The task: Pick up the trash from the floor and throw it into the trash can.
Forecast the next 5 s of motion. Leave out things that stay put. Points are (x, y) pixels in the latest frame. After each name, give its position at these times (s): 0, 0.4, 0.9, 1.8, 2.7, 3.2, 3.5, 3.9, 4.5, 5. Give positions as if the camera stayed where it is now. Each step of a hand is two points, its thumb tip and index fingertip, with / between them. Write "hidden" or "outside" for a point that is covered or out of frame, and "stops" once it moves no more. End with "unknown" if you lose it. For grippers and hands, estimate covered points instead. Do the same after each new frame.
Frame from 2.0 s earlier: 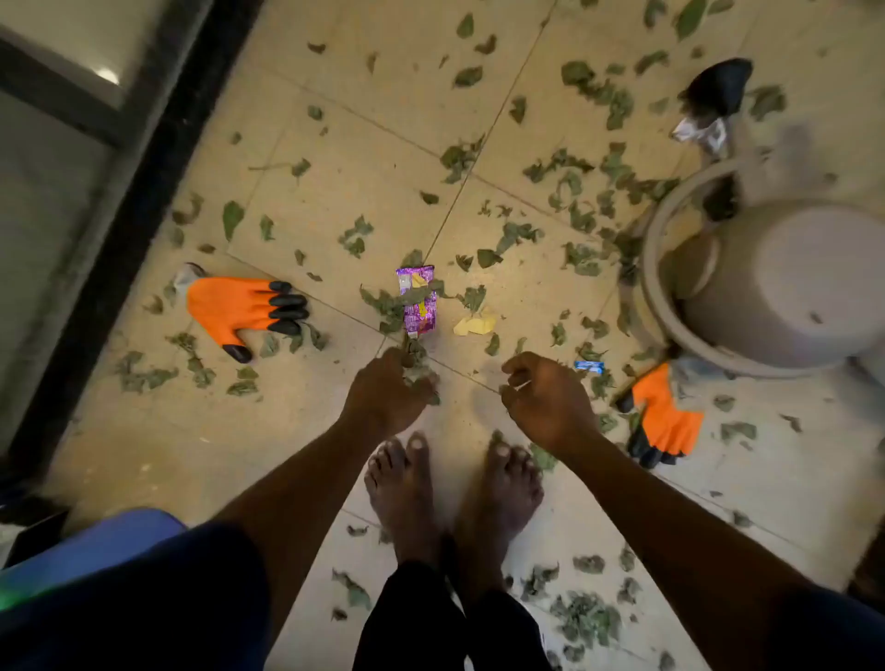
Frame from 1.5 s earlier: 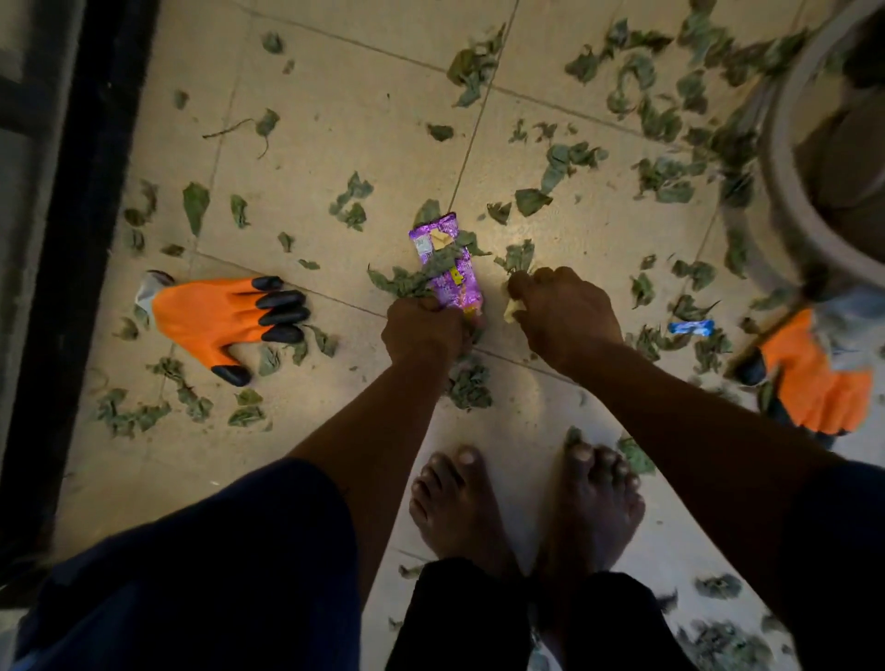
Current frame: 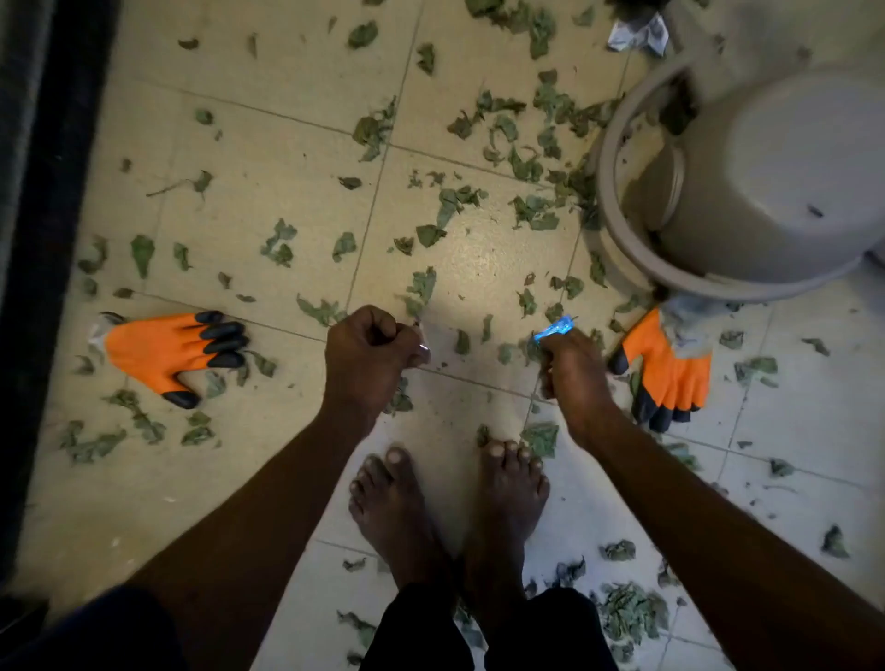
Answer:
purple snack wrapper: (420, 346) (390, 340) (158, 379) (5, 583) outside outside outside hidden hidden hidden
yellow scrap: hidden (408, 359) hidden hidden outside hidden hidden hidden hidden hidden
small blue candy wrapper: (555, 331) (405, 299) (164, 324) hidden outside outside outside hidden hidden hidden
left hand: (406, 341)/(390, 343) (366, 336)/(319, 362) outside outside outside outside unknown
right hand: (543, 341)/(544, 355) (380, 322)/(362, 323) (31, 360)/outside outside outside outside outside outside outside (681, 36)/(684, 37)

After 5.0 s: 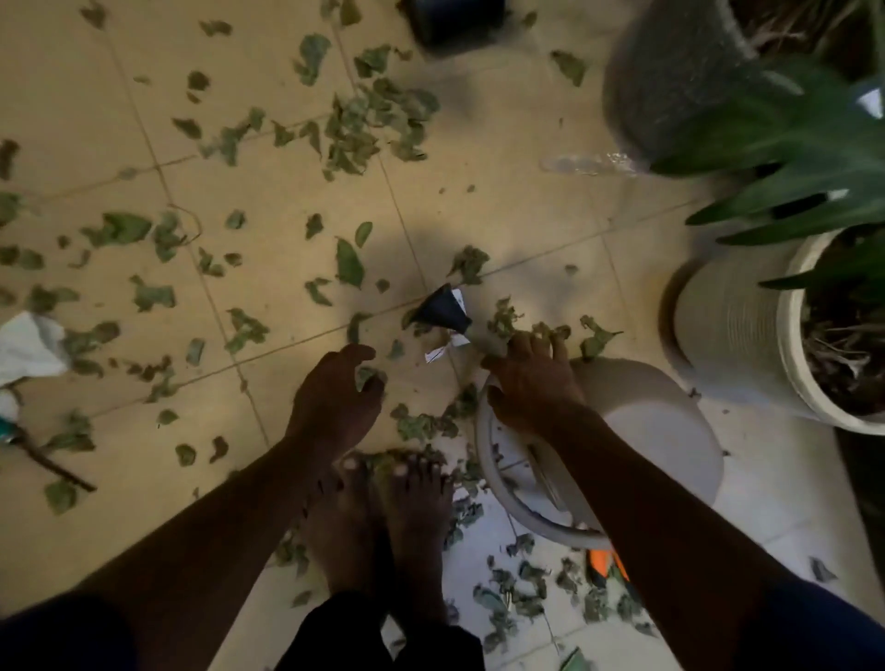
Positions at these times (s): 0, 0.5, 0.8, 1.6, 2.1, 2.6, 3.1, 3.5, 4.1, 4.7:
small white printed paper: (449, 339) (456, 315) (433, 325) (350, 240) (80, 337) (93, 370) (70, 336) outside hidden hidden
gray watering can: (629, 443) (612, 468) (614, 464) (576, 417) (576, 417) (576, 417) (576, 417) (576, 417) (576, 417) hidden
clear plastic strip: (592, 165) (592, 165) (592, 165) (473, 202) hidden hidden hidden hidden hidden hidden
large white tissue: (30, 347) (30, 347) (30, 347) (30, 347) (30, 347) (30, 347) outside outside hidden hidden
left hand: (378, 375)/(371, 347) (455, 361)/(470, 310) (417, 326)/(424, 316) (350, 242)/(344, 240) (39, 344)/(23, 339) outside outside outside unknown
right hand: (485, 387)/(484, 358) (530, 358)/(548, 325) (520, 311)/(533, 281) (480, 179)/(485, 169) (42, 298)/(32, 299) (74, 374)/(76, 353) (36, 342)/(55, 328) outside unknown

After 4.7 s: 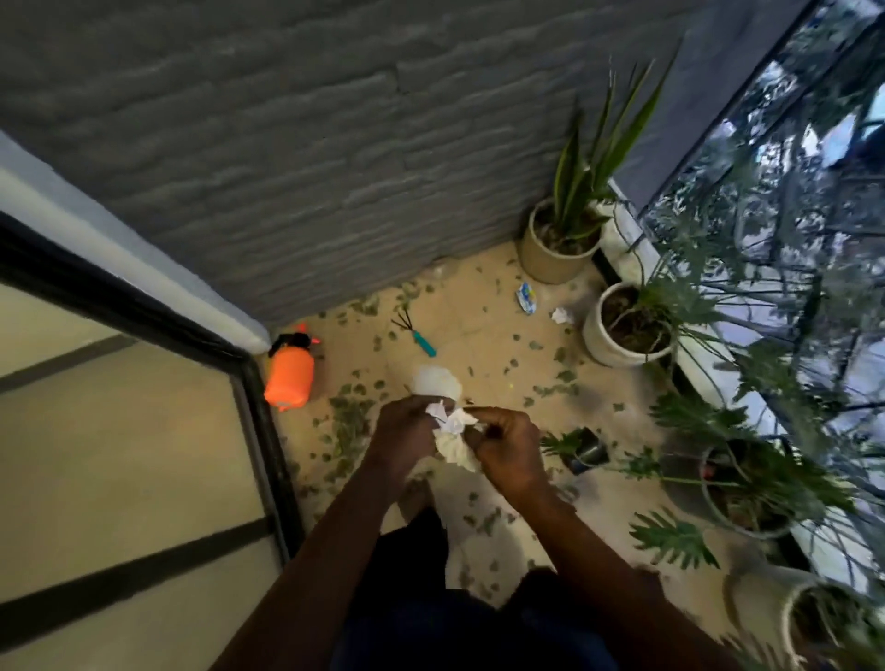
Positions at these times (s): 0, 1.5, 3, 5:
large white tissue: (445, 415) (532, 342) (524, 420) (509, 414)
blue and white snack wrapper: (526, 296) (526, 296) (514, 389) (537, 369)
crumpled white paper ball: (560, 315) (560, 315) (538, 422) (514, 410)
left hand: (440, 417)/(451, 405) (510, 311)/(517, 300) (511, 389)/(517, 384) (535, 376)/(531, 377)
right hand: (465, 432)/(457, 410) (546, 346)/(542, 343) (539, 422)/(524, 420) (516, 413)/(511, 407)

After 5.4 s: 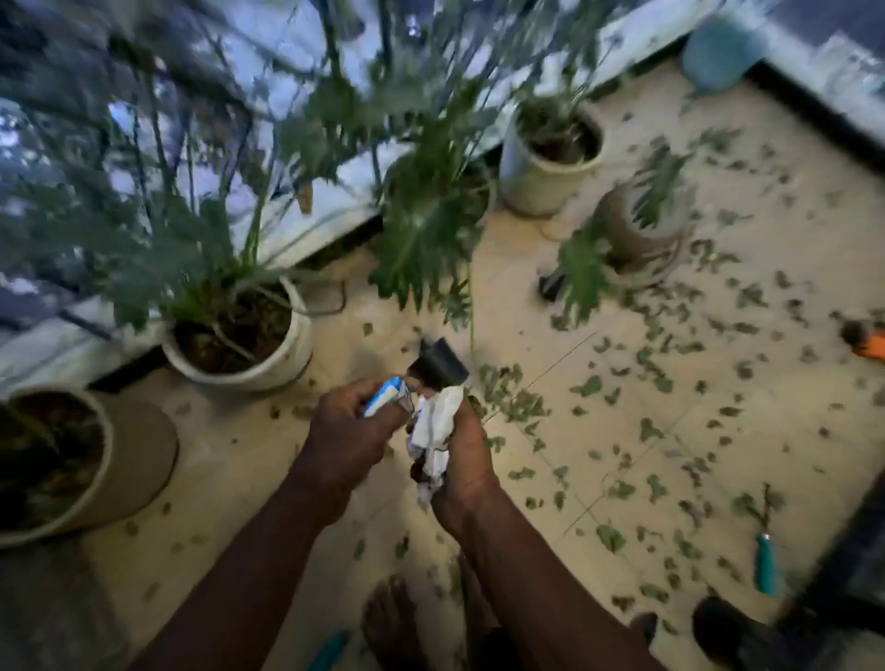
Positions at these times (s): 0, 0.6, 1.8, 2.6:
large white tissue: (437, 429) hidden hidden outside
blue and white snack wrapper: (389, 396) hidden hidden outside

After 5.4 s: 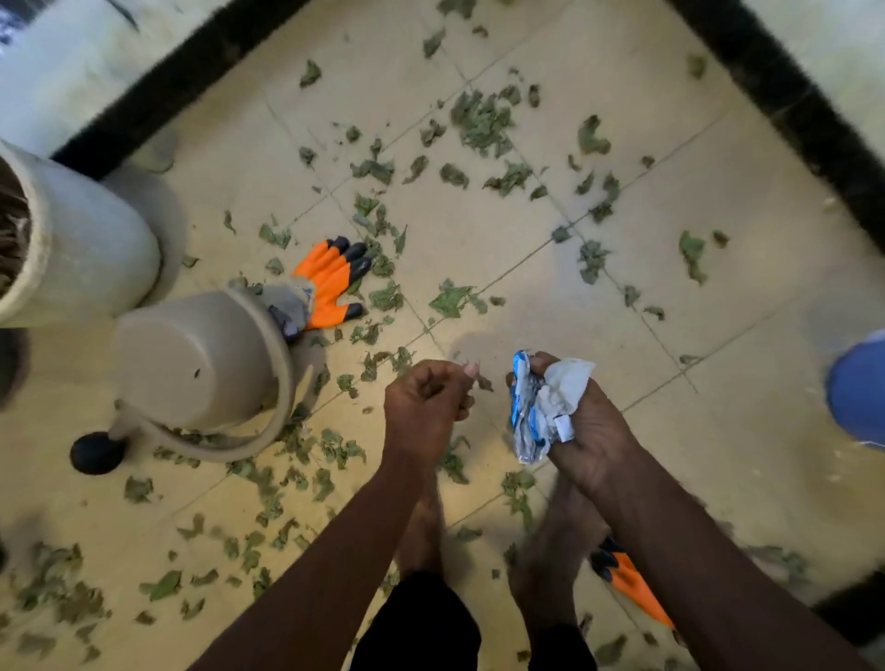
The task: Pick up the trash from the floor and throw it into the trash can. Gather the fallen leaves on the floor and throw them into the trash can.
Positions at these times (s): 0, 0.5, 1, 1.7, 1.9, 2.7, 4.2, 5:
left hand: (470, 370)/(466, 383) outside/(862, 306) outside outside outside unknown

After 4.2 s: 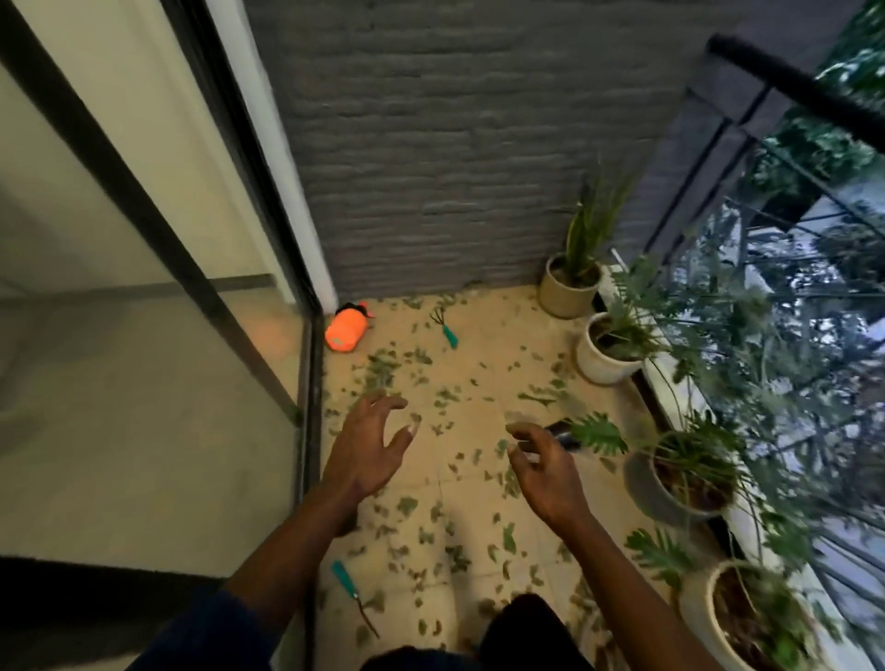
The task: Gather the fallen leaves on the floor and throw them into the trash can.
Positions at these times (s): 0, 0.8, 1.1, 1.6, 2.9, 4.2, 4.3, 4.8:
small bunch of dry leaves: hidden hidden hidden hidden (527, 291) (539, 310) stops
left hand: (413, 428)/(406, 406) (416, 265)/(410, 252) (425, 237)/(420, 231) (464, 215)/(462, 208) (524, 306)/(528, 293) (534, 319)/(537, 307) stops
right hand: (512, 449)/(507, 430) (502, 289)/(504, 278) (503, 267)/(510, 256) (515, 243)/(534, 240) (554, 316)/(569, 317) (583, 324)/(598, 329) (581, 322)/(597, 328) (553, 335)/(565, 334)

